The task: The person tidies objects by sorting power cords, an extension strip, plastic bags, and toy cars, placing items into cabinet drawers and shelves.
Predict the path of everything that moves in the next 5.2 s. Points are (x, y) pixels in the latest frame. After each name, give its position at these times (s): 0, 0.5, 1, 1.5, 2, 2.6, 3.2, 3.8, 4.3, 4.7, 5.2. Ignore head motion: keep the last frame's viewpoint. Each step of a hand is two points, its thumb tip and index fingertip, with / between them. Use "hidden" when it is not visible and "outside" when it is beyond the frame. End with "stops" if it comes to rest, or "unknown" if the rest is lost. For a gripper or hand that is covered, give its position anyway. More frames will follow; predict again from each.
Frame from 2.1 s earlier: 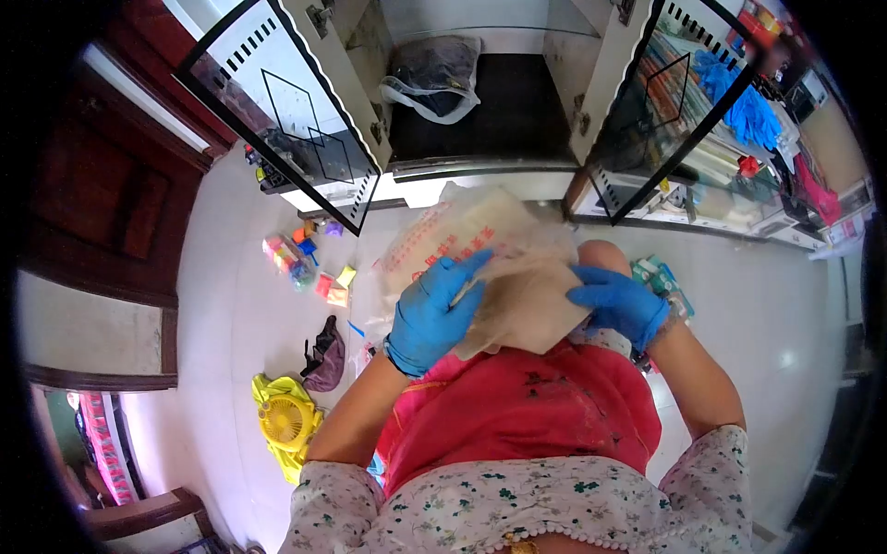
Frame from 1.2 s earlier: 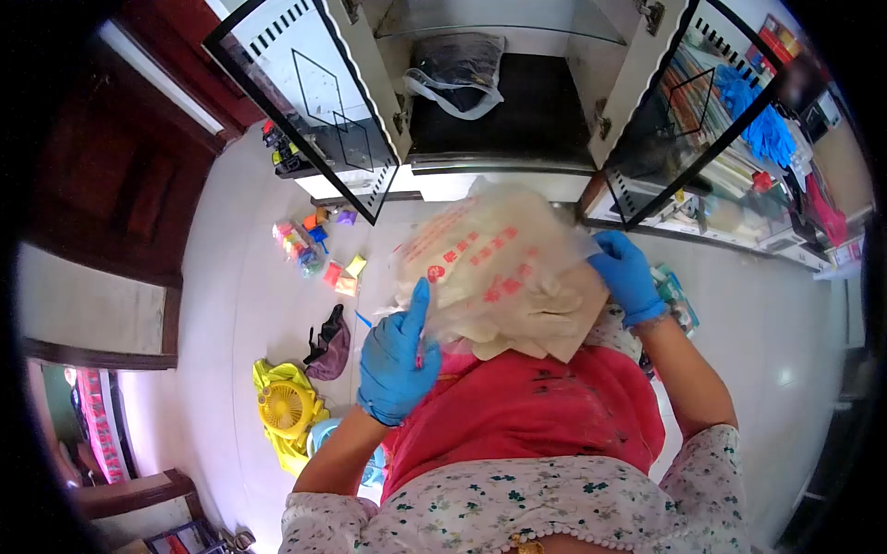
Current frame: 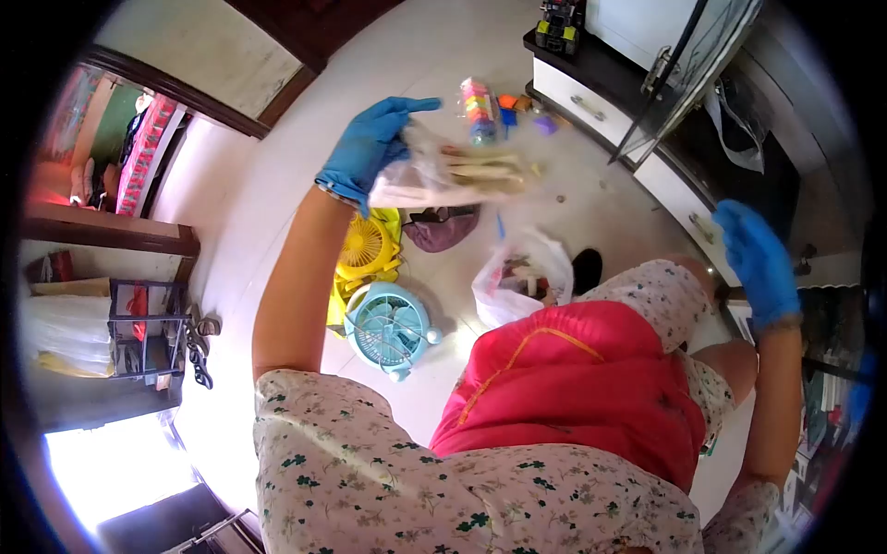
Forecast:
red-printed plastic bag of beige sheets: (450, 169) (327, 184) (352, 168) stops
white plastic bag of odds and ends: (523, 278) (523, 278) (523, 278) (523, 278) (523, 278) (524, 280) (518, 287) (549, 274) stops
left hand: (406, 117)/(427, 105) (308, 179)/(304, 160) (443, 206)/(445, 190) (523, 184)/(523, 167) (545, 177)/(547, 166) (485, 303)/(485, 290) (474, 313)/(479, 303) (480, 236)/(483, 235) (487, 287)/(490, 285) (529, 279)/(530, 282) (532, 286)/(533, 287)
right hand: (749, 218)/(730, 207) (772, 264)/(758, 252) (786, 301)/(772, 288) (790, 340)/(779, 327) (780, 321)/(770, 308) (768, 297)/(756, 283) (766, 290)/(755, 277) (765, 293)/(756, 280) (765, 292)/(754, 285) (731, 294)/(726, 295) (737, 303)/(732, 302)

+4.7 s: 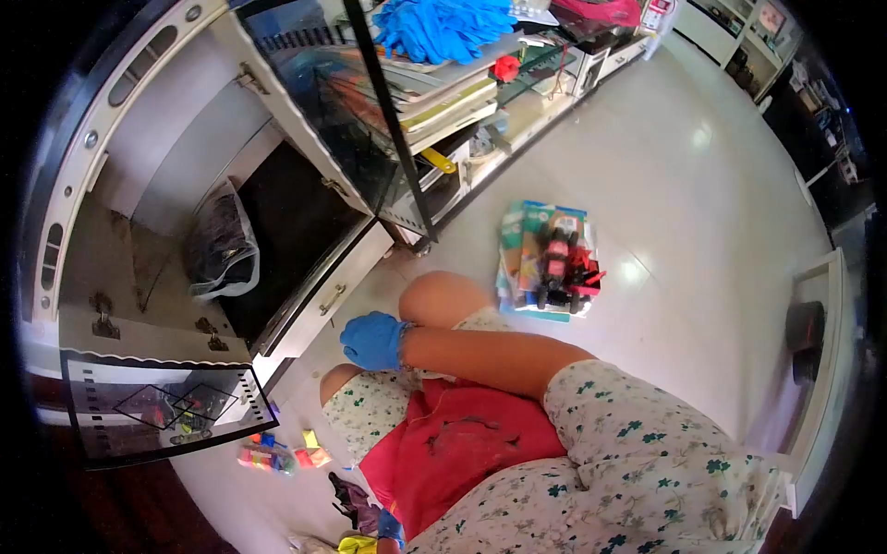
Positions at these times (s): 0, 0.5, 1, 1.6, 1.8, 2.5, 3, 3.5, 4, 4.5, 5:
red and black toy car: (166, 406) (166, 406) (166, 406) (166, 406) (166, 406) (166, 413) (165, 418) (167, 435) (169, 454) (209, 501) (295, 433)
left hand: (388, 472)/(391, 469) (390, 475)/(393, 472) (393, 479)/(395, 475) (376, 504)/(369, 497) (373, 492)/(364, 486) (170, 410)/(161, 425) (166, 404)/(156, 417) (157, 397)/(152, 401) (168, 489)/(166, 480) (187, 508)/(188, 484) (303, 454)/(304, 439)

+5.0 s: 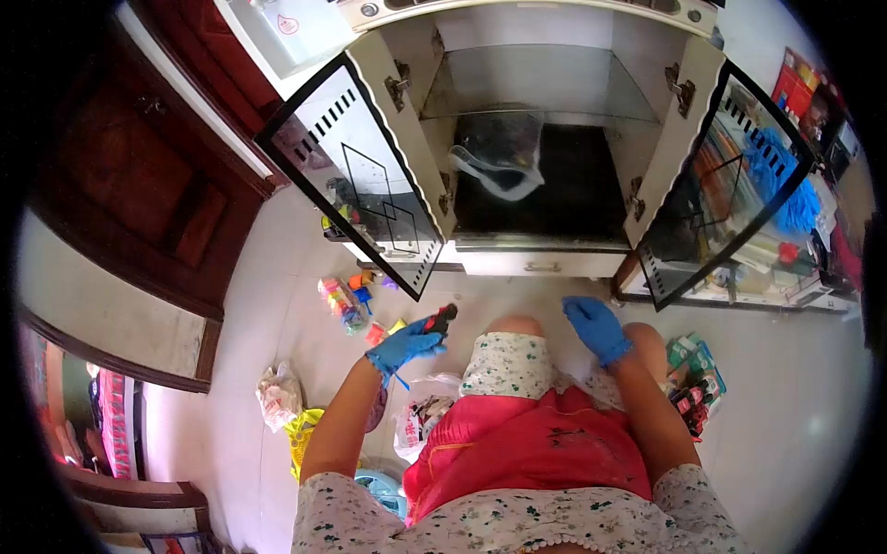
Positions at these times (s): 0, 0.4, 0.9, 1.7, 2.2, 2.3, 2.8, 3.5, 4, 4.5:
red and black toy car: (439, 323) (501, 204) (492, 93) (471, 98) stops
black and lime toy tractor: (340, 219) (340, 219) (340, 219) (340, 219) (340, 219) (340, 219) (340, 195) (319, 267) (371, 366) (512, 236)
left hand: (433, 342)/(441, 333) (500, 234)/(492, 190) (483, 109)/(486, 83) (450, 105)/(453, 74) (414, 345)/(430, 317) (381, 335)/(384, 309) (335, 199)/(305, 203) (308, 269)/(299, 265) (345, 386)/(328, 357) (498, 239)/(481, 200)
right hand: (574, 312)/(571, 304) (582, 306)/(577, 298) (590, 302)/(585, 295) (585, 304)/(582, 294) (578, 303)/(572, 295) (575, 303)/(570, 296) (563, 304)/(560, 298) (566, 306)/(563, 301) (573, 311)/(569, 304) (583, 307)/(578, 299)

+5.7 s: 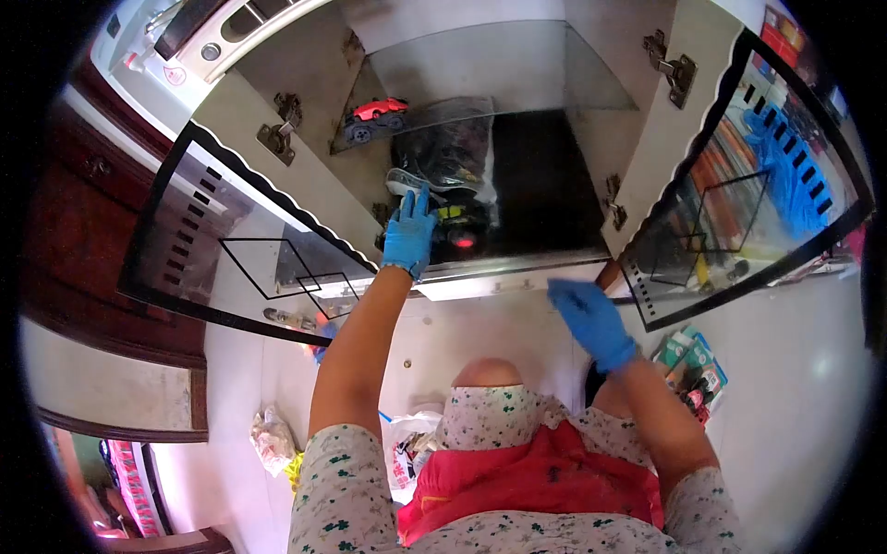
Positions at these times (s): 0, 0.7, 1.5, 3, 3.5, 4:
black and lime toy tractor: (455, 224) (439, 216) stops
clear plastic bag of dark cords: (446, 150) (434, 158) (449, 94) (427, 99) (503, 113) (450, 101)
left hand: (424, 228)/(432, 209) (429, 243)/(435, 227) (436, 231)/(435, 204) (437, 232)/(442, 215) stops
right hand: (560, 302)/(554, 286) (459, 174)/(454, 152) (457, 111)/(474, 109) (402, 144)/(395, 131) (514, 112)/(510, 123) (440, 108)/(435, 107)

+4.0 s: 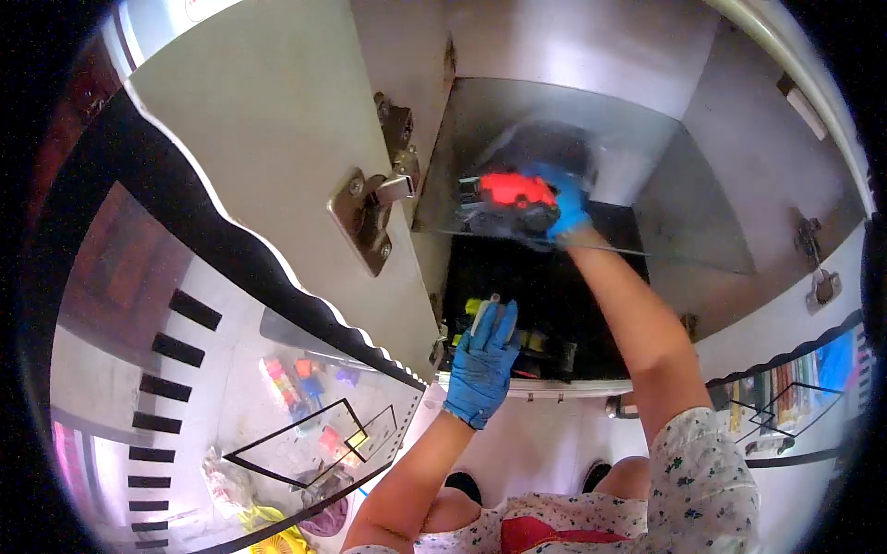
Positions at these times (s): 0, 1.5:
clear plastic bag of dark cords: (534, 169) (511, 165)
left hand: (504, 358)/(515, 336) (498, 353)/(515, 318)
right hand: (524, 177)/(516, 171) (502, 242)/(505, 210)

